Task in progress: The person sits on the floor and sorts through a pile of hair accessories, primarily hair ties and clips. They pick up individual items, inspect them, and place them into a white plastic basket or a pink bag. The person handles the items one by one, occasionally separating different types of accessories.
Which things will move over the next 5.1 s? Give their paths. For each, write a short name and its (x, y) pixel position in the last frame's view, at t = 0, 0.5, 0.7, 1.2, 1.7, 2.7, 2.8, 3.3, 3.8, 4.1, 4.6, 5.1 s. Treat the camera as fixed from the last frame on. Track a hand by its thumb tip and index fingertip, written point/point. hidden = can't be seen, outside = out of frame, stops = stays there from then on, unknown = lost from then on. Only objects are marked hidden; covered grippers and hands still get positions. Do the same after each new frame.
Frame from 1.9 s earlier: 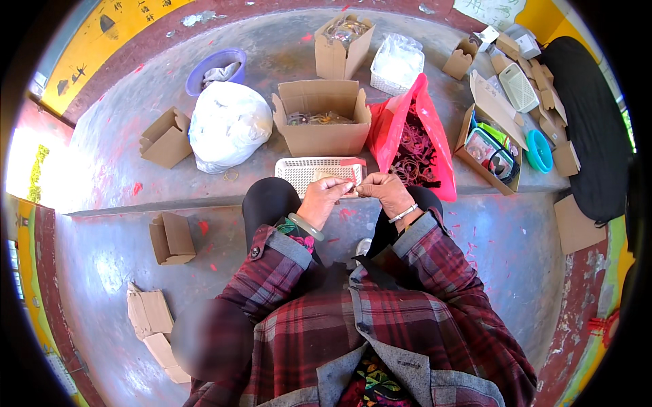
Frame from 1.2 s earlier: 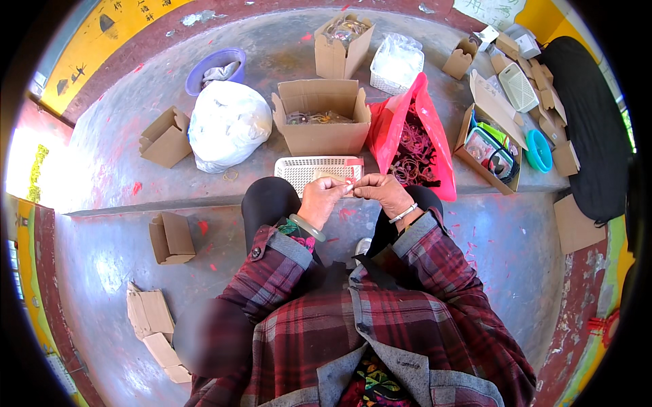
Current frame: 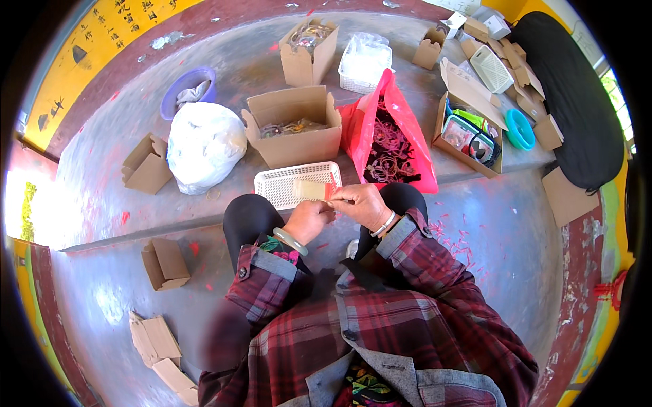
left hand: (332, 214)/(331, 210) (339, 223)/(338, 215) (343, 230)/(343, 218) (345, 229)/(344, 215) (345, 218)/(344, 205) (326, 195)/(332, 192) (321, 194)/(327, 193) (316, 196)/(320, 193) (314, 197)/(318, 193) (314, 199)/(318, 196) stops
right hand: (334, 204)/(333, 200) (340, 216)/(337, 213) (341, 218)/(340, 216) (337, 222)/(342, 220) (344, 211)/(340, 211) (332, 210)/(322, 179) (330, 215)/(318, 184) (356, 195)/(347, 182) (381, 153)/(380, 142) (384, 147)/(386, 142) (398, 134)/(396, 136) (406, 145)/(402, 142)

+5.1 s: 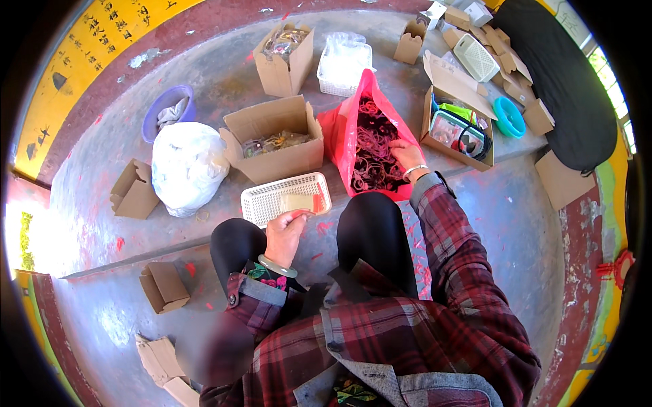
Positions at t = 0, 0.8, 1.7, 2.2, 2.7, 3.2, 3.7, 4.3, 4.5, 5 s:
small clear plastic pouch with red strip: (311, 214) (308, 213) (311, 212) (313, 212) (315, 210) (314, 211) (319, 214) (322, 216) (323, 220) (325, 226)
hair tie with dark and teal beads: hidden hidden (392, 171) (389, 184) (369, 199) (342, 217) (336, 215) (332, 218) (331, 222) (331, 228)
left hand: (301, 219)/(307, 215) (305, 218)/(310, 215) (307, 217)/(312, 216) (308, 217)/(313, 214) (310, 216)/(314, 213) (311, 215)/(314, 211) (317, 221)/(319, 218) (321, 219)/(327, 215) (322, 219)/(331, 218) (325, 218)/(336, 224)
right hand: (392, 148)/(388, 145) (360, 162)/(358, 160) (402, 166)/(405, 158) (395, 171)/(389, 166) (367, 184)/(356, 178) (338, 217)/(328, 205) (335, 219)/(327, 215) (333, 217)/(326, 212) (331, 224)/(325, 218) (334, 230)/(330, 223)

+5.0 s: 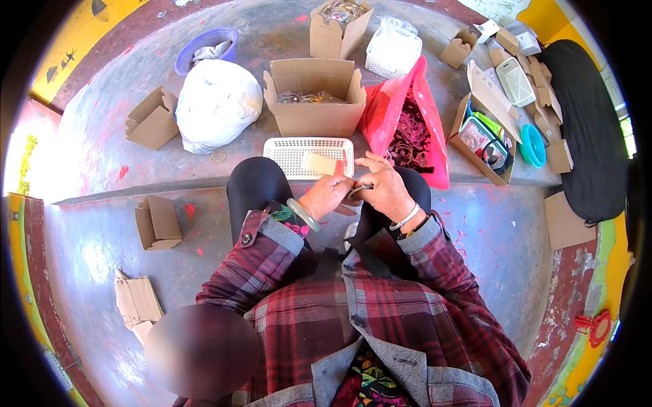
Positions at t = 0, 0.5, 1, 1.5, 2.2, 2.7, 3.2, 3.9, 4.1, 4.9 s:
small clear plastic pouch with red strip: (349, 188) (349, 188) (348, 188) (351, 178) (346, 149) (333, 166) (338, 175) (334, 169) stops
hair tie with dark and teal beads: (356, 191) (354, 191) (351, 193) (357, 179) (367, 159) (333, 167) (341, 177) (334, 172) stops
left hand: (352, 179)/(360, 189) (349, 176)/(359, 186) (348, 177)/(359, 187) (351, 177)/(360, 185) (321, 152)/(335, 148) (316, 149)/(332, 146) (325, 153)/(344, 151) (311, 144)/(337, 147) (306, 143)/(339, 146) (317, 148)/(347, 149)
right hand: (359, 193)/(356, 186) (357, 187)/(358, 180) (356, 191)/(355, 187) (352, 202)/(350, 199) (378, 156)/(372, 156) (360, 172)/(357, 163) (349, 197)/(345, 180) (345, 205)/(334, 187) (342, 204)/(334, 180) (332, 205)/(332, 169)

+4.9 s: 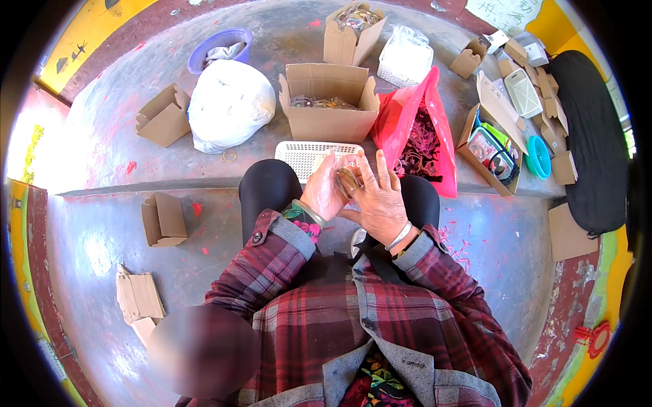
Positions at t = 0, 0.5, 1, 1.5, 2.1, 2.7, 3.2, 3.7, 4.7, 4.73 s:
small clear plastic pouch with red strip: (346, 175) (348, 174) (342, 175) (342, 175) (344, 174) (343, 173) (346, 176) (346, 171) (341, 163) (341, 163)
left hand: (331, 153)/(361, 155) (339, 157)/(349, 151) (310, 147)/(345, 149) (313, 148)/(348, 150) (330, 152)/(354, 155) (322, 148)/(354, 152) (338, 160)/(351, 156) (346, 168)/(357, 159) stops
right hand: (344, 210)/(346, 174) (346, 208)/(344, 173) (346, 212)/(339, 185) (344, 215)/(341, 180) (347, 205)/(345, 172) (347, 208)/(337, 180) (348, 204)/(339, 175) (355, 197)/(350, 172) (363, 191)/(351, 166) (364, 191)/(350, 165)

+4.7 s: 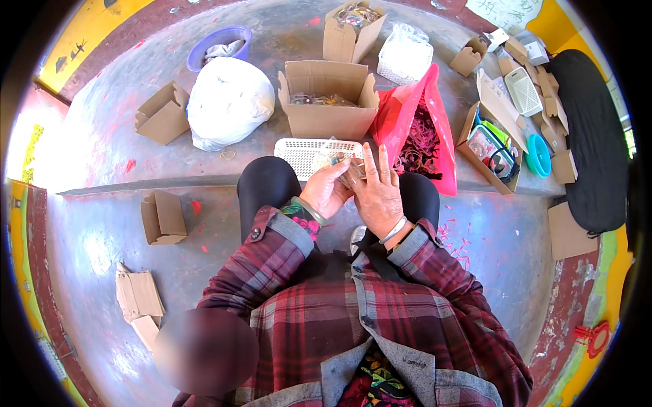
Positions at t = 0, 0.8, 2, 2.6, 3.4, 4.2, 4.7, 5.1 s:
small clear plastic pouch with red strip: (339, 160) (346, 162) (373, 173) (379, 176) (367, 175) (364, 180) stops
hair tie with dark and teal beads: (347, 168) (348, 164) (373, 175) (378, 180) (367, 183) (365, 187) (366, 186) (368, 192)
left hand: (346, 160)/(359, 156) (339, 153)/(356, 149) (367, 188)/(369, 185) (370, 189)/(375, 182) (365, 180)/(372, 178) (360, 172)/(372, 173) (355, 168)/(368, 171) (369, 185)/(377, 181)
right hand: (363, 187)/(349, 162) (357, 171)/(355, 168) (383, 167)/(377, 161) (395, 159)/(387, 160) (383, 166)/(383, 157) (375, 187)/(369, 178) (372, 182)/(373, 175) (380, 187)/(380, 183)

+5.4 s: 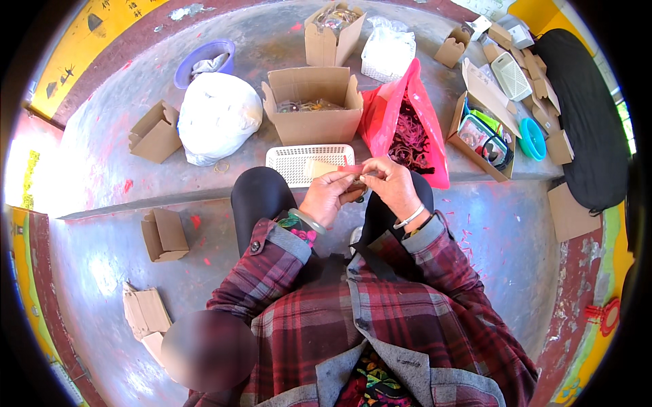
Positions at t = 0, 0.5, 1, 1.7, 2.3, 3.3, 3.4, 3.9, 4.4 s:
right hand: (364, 179)/(365, 174) (363, 173)/(362, 173) (362, 174)/(361, 174) (371, 167)/(368, 162) (357, 180)/(357, 175) (358, 185)/(361, 185) (358, 184)/(361, 184) (361, 178)/(365, 179) (354, 179)/(357, 174)

